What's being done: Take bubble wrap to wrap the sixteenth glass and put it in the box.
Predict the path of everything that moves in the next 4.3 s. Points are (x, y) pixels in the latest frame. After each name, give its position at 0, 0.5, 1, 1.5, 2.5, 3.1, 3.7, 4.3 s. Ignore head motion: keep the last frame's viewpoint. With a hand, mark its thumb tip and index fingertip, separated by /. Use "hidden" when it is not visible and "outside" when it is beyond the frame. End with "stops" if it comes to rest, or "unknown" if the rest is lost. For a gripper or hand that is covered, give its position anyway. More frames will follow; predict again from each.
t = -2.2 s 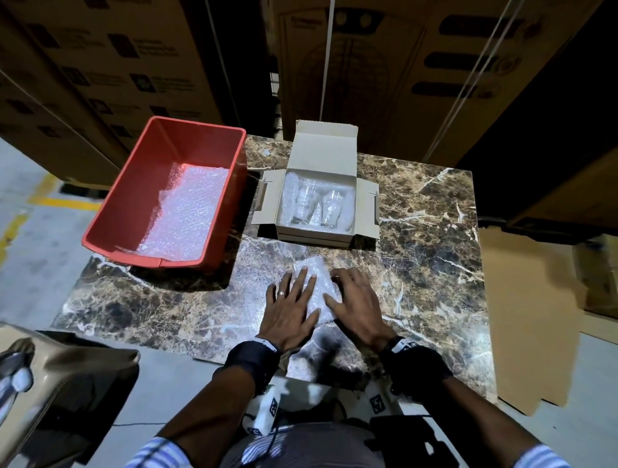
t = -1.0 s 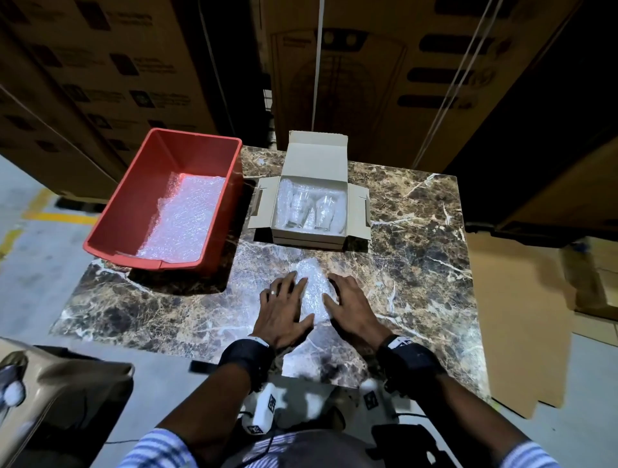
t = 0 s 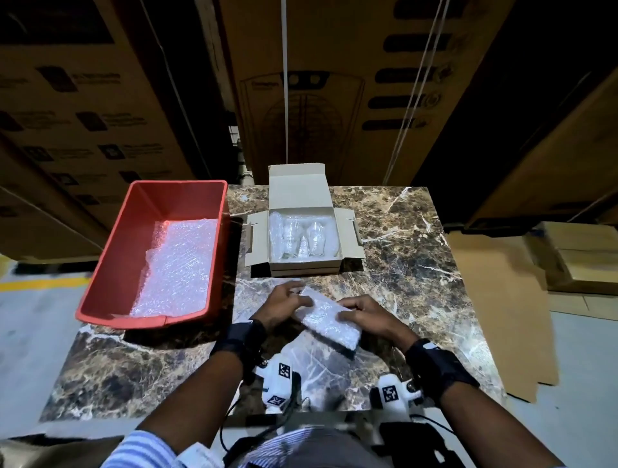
small folded bubble wrap pad: (327, 317) (319, 302) (309, 299) (303, 302) (309, 262) (306, 241) (299, 239) (296, 235)
left hand: (310, 304)/(303, 284) (291, 299)/(291, 288) (277, 295)/(284, 290) (296, 274)/(282, 284) (300, 255)/(311, 230) (298, 234)/(301, 212) (290, 231)/(295, 211) (289, 226)/(299, 219)
right hand: (337, 318)/(331, 315) (341, 313)/(345, 297) (339, 316)/(333, 301) (332, 310)/(335, 311) (304, 263)/(307, 263) (305, 232)/(314, 223) (300, 225)/(310, 224) (294, 235)/(303, 228)

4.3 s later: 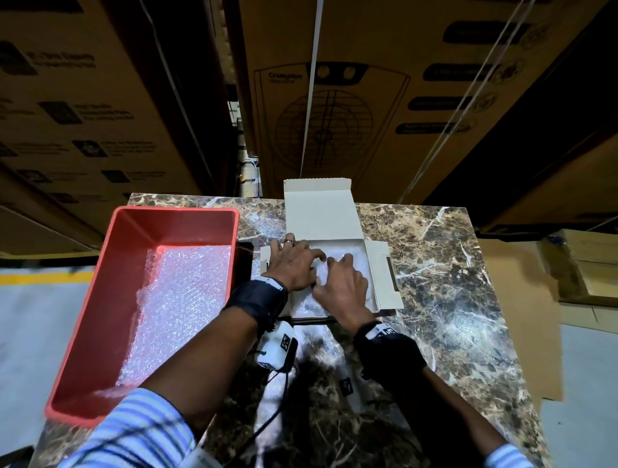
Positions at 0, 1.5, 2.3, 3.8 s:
small folded bubble wrap pad: (321, 276) (324, 279) (321, 277) (298, 277)
left hand: (313, 265)/(323, 254) (321, 274)/(319, 251) (311, 276)/(311, 253) (290, 280)/(296, 259)
right hand: (319, 277)/(329, 266) (322, 294)/(329, 282) (329, 273)/(330, 253) (294, 291)/(294, 266)

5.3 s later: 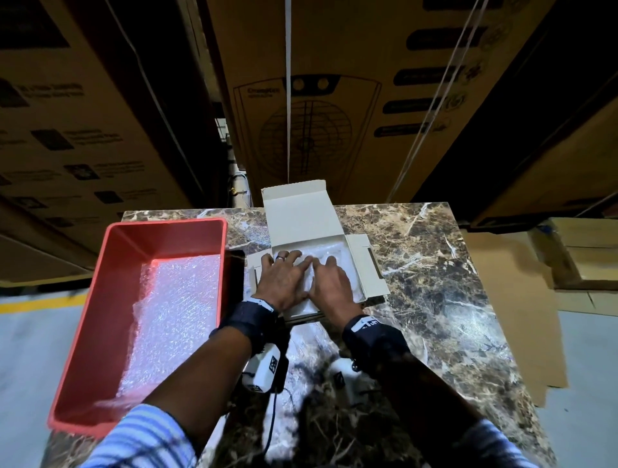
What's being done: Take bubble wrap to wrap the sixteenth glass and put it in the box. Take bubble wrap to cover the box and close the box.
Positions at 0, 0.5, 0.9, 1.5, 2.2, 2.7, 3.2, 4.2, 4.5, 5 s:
long bubble wrap sheet: (174, 319) (174, 319) (174, 319) (174, 319) (174, 319) (174, 319) (174, 319) (154, 290) (158, 301) (154, 299)
left hand: (310, 288)/(311, 254) (307, 299)/(307, 255) (313, 301)/(309, 256) (305, 294)/(301, 256) (267, 271)/(263, 240) (179, 328)/(178, 304) (164, 365)/(169, 334) (173, 382)/(167, 327) (164, 388)/(165, 335) (134, 308)/(133, 314)
right hand: (311, 283)/(315, 257) (312, 275)/(312, 263) (323, 293)/(321, 272) (354, 275)/(343, 258) (325, 273)/(320, 257) (183, 297)/(171, 292) (176, 379)/(180, 328) (150, 260)/(177, 272) (186, 283)/(181, 269) (208, 284)/(200, 279)

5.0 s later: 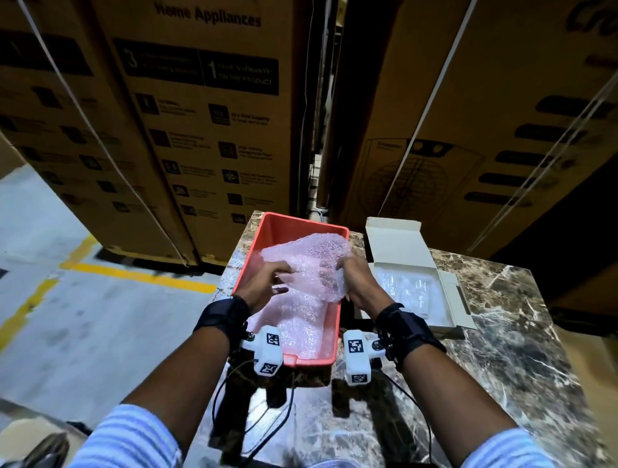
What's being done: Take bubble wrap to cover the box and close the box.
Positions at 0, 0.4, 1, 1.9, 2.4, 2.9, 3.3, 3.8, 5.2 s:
long bubble wrap sheet: (308, 265) (307, 274) (317, 255) (302, 281) (284, 290) (301, 284) (300, 281) (322, 295) (464, 382)
left hand: (294, 268)/(290, 273) (279, 256)/(283, 264) (286, 319)/(284, 305) (289, 292)/(281, 303) (284, 241)/(284, 258) (307, 265)/(295, 273) (279, 262)/(269, 272) (277, 287)/(276, 266) (401, 337)/(403, 342)
right hand: (338, 269)/(330, 265) (343, 252)/(333, 259) (344, 270)/(340, 245) (319, 263)/(319, 247) (299, 297)/(304, 248) (336, 252)/(329, 262) (358, 253)/(355, 264) (385, 284)/(384, 280) (522, 391)/(535, 406)

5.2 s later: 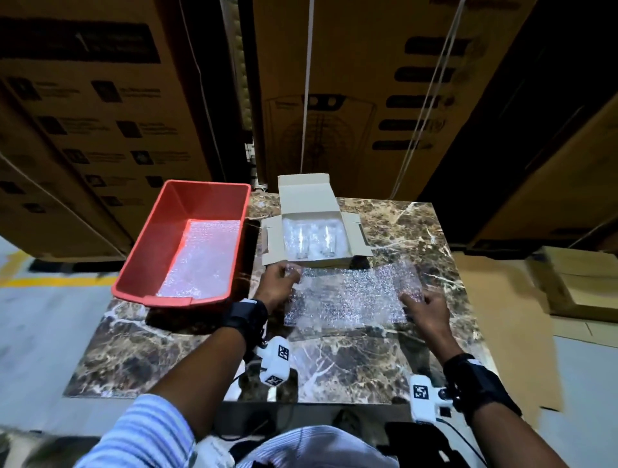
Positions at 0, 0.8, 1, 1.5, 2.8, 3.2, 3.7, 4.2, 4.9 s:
long bubble wrap sheet: (350, 296) (350, 310) (345, 309) (313, 305) (307, 304) (310, 304) (312, 306) (313, 307) (330, 261)
left hand: (299, 271)/(300, 275) (302, 308)/(299, 282) (299, 323)/(299, 297) (300, 328)/(295, 295) (298, 327)/(300, 295) (298, 326)/(298, 296) (296, 329)/(298, 295) (294, 331)/(300, 297) (309, 264)/(308, 274)
right hand: (402, 295)/(410, 304) (406, 309)/(412, 299) (402, 303)/(405, 296) (330, 306)/(328, 303) (315, 310)/(322, 293) (317, 316)/(337, 290) (334, 311)/(352, 295) (330, 309)/(348, 314) (355, 259)/(348, 246)

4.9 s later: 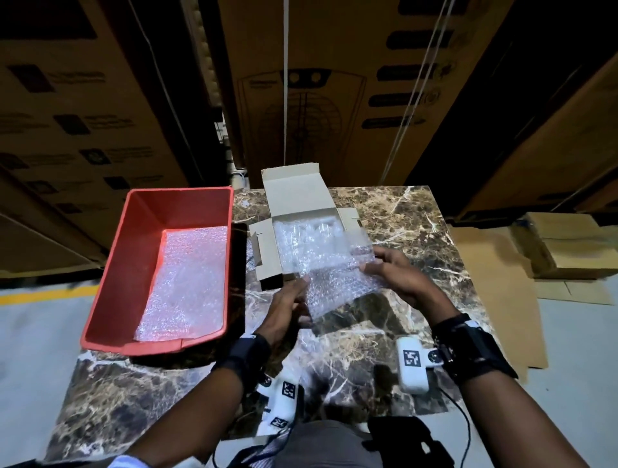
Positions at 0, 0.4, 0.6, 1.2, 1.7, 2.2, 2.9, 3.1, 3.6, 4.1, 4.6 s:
long bubble wrap sheet: (335, 275) (321, 230) (316, 232) (310, 232) (306, 235) (306, 236) (289, 241) (289, 241) (289, 241) (289, 241) hidden
wide bubble wrap sheet: (185, 285) (185, 285) (185, 285) (185, 285) (185, 285) (185, 285) (185, 285) (185, 285) (180, 282) (211, 252) (290, 244)
left hand: (311, 280)/(311, 288) (301, 243)/(285, 224) (293, 250)/(281, 216) (299, 249)/(295, 221) (295, 266)/(290, 224) (299, 265)/(292, 221) (175, 267)/(179, 238) (174, 305)/(176, 279) (169, 298)/(148, 250) (190, 238)/(193, 242) (255, 247)/(252, 233)
right hand: (362, 269)/(353, 254) (345, 235)/(344, 223) (336, 233)/(339, 213) (317, 243)/(312, 214) (303, 263)/(310, 221) (305, 266)/(310, 221) (193, 266)/(187, 257) (181, 316)/(184, 277) (197, 258)/(188, 261) (229, 202)/(225, 217) (337, 230)/(332, 221)

